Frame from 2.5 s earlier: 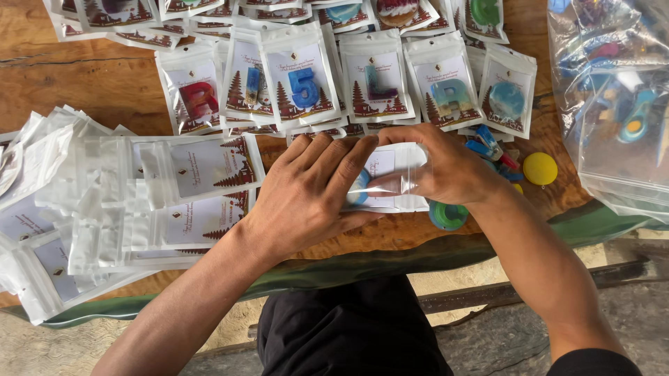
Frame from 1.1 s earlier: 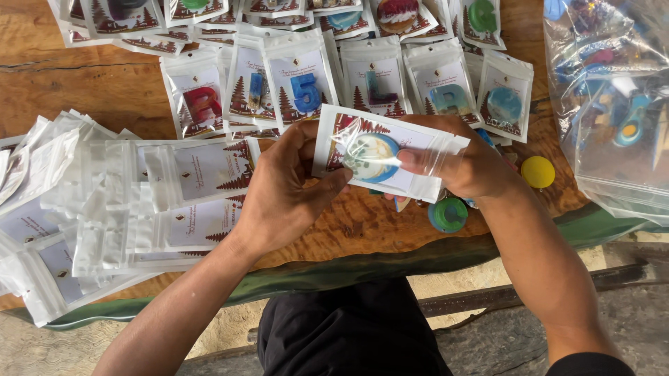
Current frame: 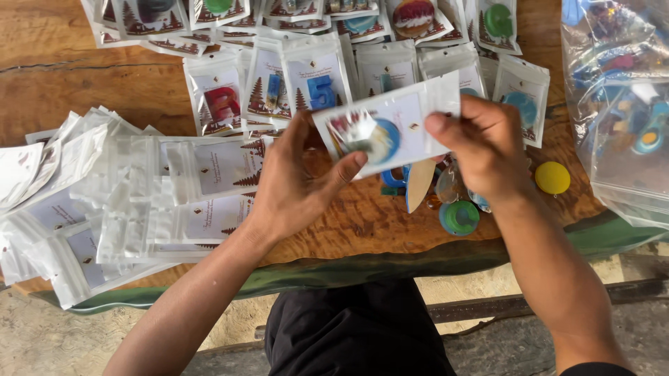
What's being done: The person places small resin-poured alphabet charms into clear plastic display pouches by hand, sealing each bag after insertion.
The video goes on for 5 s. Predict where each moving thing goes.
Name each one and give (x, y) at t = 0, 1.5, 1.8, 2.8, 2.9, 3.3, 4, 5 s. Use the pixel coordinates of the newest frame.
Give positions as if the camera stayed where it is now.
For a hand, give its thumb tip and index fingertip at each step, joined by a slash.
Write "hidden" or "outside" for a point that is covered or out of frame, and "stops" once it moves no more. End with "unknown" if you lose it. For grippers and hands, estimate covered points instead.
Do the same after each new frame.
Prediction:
pouch with round blue and white charm: (387, 127) (384, 176) (395, 157) (386, 154) (371, 148) (240, 77) (202, 84) (209, 81)
clear display pouch with printed card: (214, 168) (214, 168) (214, 168) (214, 168) (214, 168) (214, 168) (214, 168) (360, 151)
left hand: (361, 162)/(338, 130) (362, 144)/(368, 136) (213, 88)/(218, 87) (233, 88)/(231, 69) (236, 90)/(230, 64) (142, 69)/(171, 49) (214, 93)/(197, 68) (286, 103)/(304, 115)
right hand: (432, 124)/(423, 134) (393, 147)/(383, 135) (407, 133)/(402, 123) (399, 131)/(393, 120) (381, 126)/(393, 149) (234, 32)/(248, 2) (210, 93)/(210, 66) (383, 138)/(396, 136)

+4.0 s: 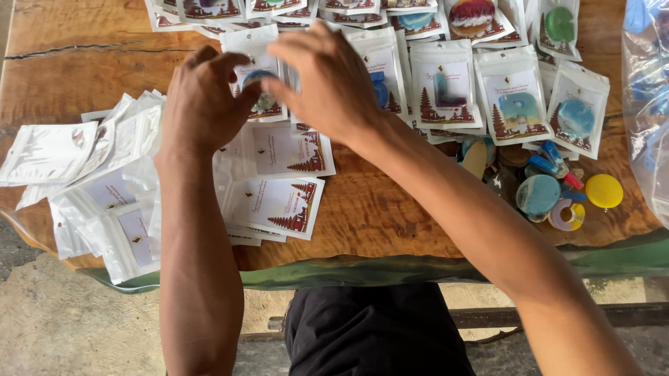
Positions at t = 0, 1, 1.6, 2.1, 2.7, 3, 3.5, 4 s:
clear display pouch with printed card: (280, 150) (402, 149) (385, 95) (389, 144) (387, 156) (385, 158) (391, 163) (391, 163)
left hand: (264, 84)/(250, 58) (357, 99)/(364, 113) (396, 100)/(385, 116) (431, 219)/(437, 119) (437, 223)/(427, 108) (435, 206)/(422, 116) (442, 205)/(428, 123) (438, 193)/(429, 130)
right hand: (265, 84)/(268, 57) (447, 141)/(464, 140) (450, 161)/(430, 144) (428, 162)/(429, 170) (449, 161)/(438, 181) (429, 165)/(428, 166) (421, 165)/(453, 179) (453, 172)/(444, 167)

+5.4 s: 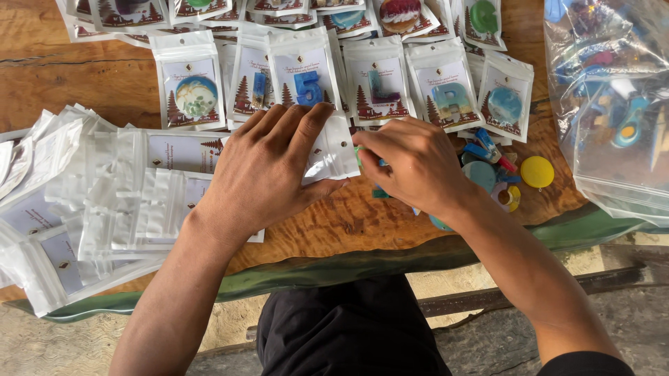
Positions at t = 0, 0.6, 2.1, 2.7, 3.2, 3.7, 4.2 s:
clear display pouch with printed card: (319, 153) (313, 150) (328, 159) (330, 153) (340, 169) (342, 171) (339, 165)
green letter F resin charm: (360, 158) (368, 141) (365, 139) (352, 152) (361, 176) (359, 178) (362, 164)
left hand: (351, 180)/(328, 106) (346, 181)/(323, 101) (374, 182)/(342, 110) (372, 176)/(341, 109) (382, 200)/(366, 129) (384, 205)/(368, 129) (368, 197)/(361, 123)
right hand: (362, 147)/(360, 145) (387, 144)/(385, 124) (379, 128)/(385, 117) (364, 147)/(369, 130) (371, 172)/(355, 159) (360, 174)/(367, 173) (363, 155)/(396, 172)

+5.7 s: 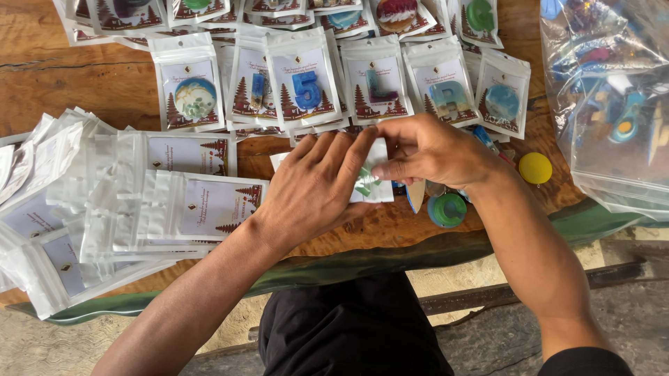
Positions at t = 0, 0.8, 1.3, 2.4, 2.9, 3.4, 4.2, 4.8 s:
clear display pouch with printed card: (345, 172) (353, 164) (359, 162) (357, 158) (363, 154) (359, 144) (366, 142) (370, 143)
green letter F resin charm: (365, 182) (357, 171) (360, 171) (346, 163) (352, 157) (352, 148) (352, 147) (351, 142)
left hand: (385, 203)/(369, 129) (368, 207)/(343, 107) (332, 183)/(339, 109) (327, 172)/(314, 83) (332, 156)/(319, 92) (322, 145)/(321, 110) (330, 147)/(339, 136) (336, 139)/(340, 154)
right hand: (376, 174)/(358, 155) (385, 176)/(380, 172) (386, 173)/(371, 166) (369, 179)/(357, 146) (384, 176)/(368, 124) (393, 175)/(390, 131) (375, 168)/(367, 143) (408, 156)/(377, 152)

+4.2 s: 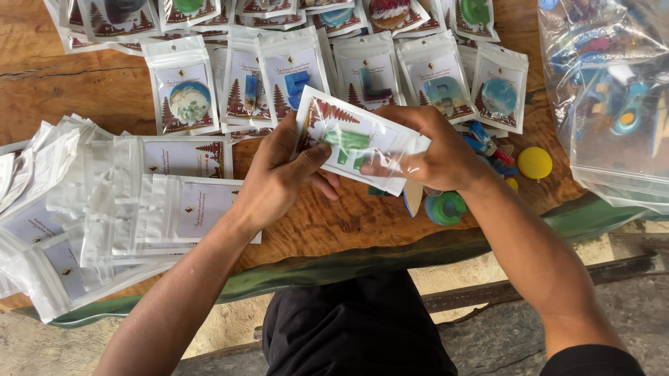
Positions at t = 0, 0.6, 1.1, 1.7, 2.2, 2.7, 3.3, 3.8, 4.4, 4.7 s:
clear display pouch with printed card: (361, 141) (365, 142) (357, 115) (362, 182) (353, 182) (181, 83) (183, 85) (173, 81) stops
green letter F resin charm: (346, 146) (344, 142) (345, 128) (362, 201) (353, 198) (196, 106) (186, 97) (181, 93) stops
clear display pouch with printed card: (193, 210) (193, 210) (193, 210) (193, 210) (193, 210) (193, 210) (193, 210) (193, 210) (259, 183) (314, 159)
clear display pouch with printed card: hidden hidden hidden hidden hidden hidden hidden hidden (257, 193) (314, 166)
left hand: (324, 147)/(333, 135) (329, 139)/(334, 154) (344, 143)/(336, 156) (347, 153)/(328, 172) (331, 146)/(320, 168) (135, 40)/(133, 81) (146, 46)/(138, 49) (93, 12)/outside (152, 24)/(164, 34) (275, 116)/(282, 112)
right hand: (370, 167)/(361, 142) (399, 155)/(371, 151) (396, 101)/(394, 106) (358, 155)/(375, 167) (360, 148)/(375, 161) (370, 133)/(361, 130) (370, 133)/(362, 129) (284, 230)/(283, 167) (316, 209)/(292, 146) (359, 188)/(351, 115)

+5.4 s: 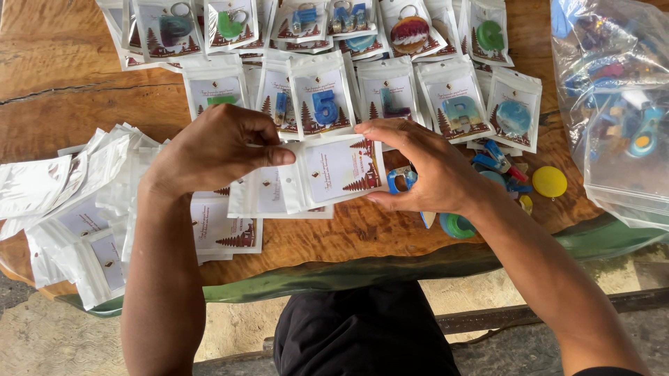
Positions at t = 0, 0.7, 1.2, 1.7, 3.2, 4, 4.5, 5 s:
clear display pouch with printed card: (332, 172) (349, 84) (369, 130) (376, 185) (365, 158) (373, 166) (355, 154) (359, 156)
surfboard-shaped wood and blue resin charm: (429, 215) (429, 215) (429, 215) (429, 215) (429, 215) (429, 215) (431, 190) (439, 154)
left hand: (293, 158)/(272, 163) (333, 108)/(299, 144) (361, 182)/(329, 148) (376, 234)/(391, 144) (390, 192)/(368, 113) (387, 192)/(377, 142) (373, 179)/(350, 122) (376, 188)/(357, 120)
right hand: (368, 200)/(366, 131) (400, 147)/(437, 69) (386, 162)/(386, 162) (377, 180)/(371, 166) (391, 151)/(402, 171) (397, 168)/(393, 168) (437, 200)/(409, 177) (449, 151)/(449, 141)

